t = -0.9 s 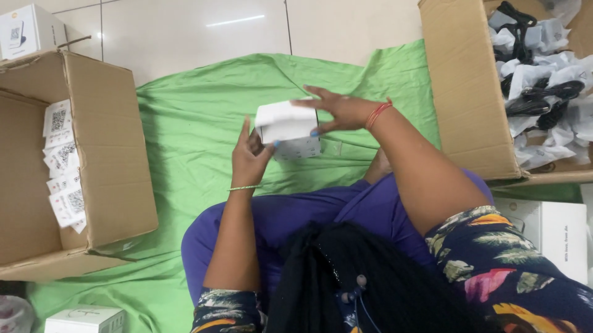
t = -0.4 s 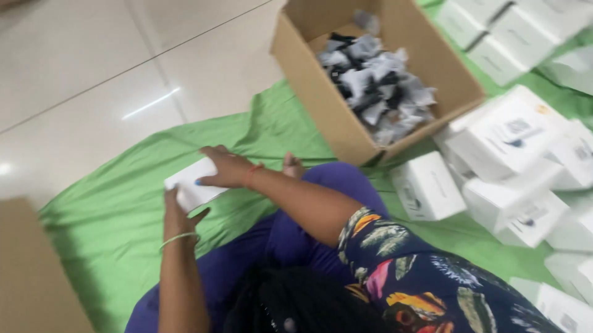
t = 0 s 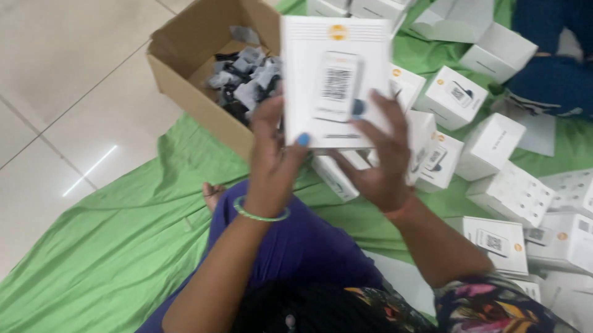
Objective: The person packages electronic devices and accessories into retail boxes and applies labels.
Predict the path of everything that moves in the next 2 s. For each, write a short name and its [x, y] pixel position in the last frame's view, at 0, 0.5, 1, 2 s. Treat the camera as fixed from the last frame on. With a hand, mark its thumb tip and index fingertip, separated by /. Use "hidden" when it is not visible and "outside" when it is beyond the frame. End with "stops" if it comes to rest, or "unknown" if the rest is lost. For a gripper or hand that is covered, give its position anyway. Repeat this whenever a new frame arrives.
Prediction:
white retail box with QR device picture: [335, 81] [370, 89] hidden hidden
left hand: [305, 138]/[284, 100] [397, 173]/[400, 141] [71, 282]/[42, 271] outside
right hand: [327, 149]/[357, 120] [426, 173]/[434, 154] [96, 308]/[38, 311] outside

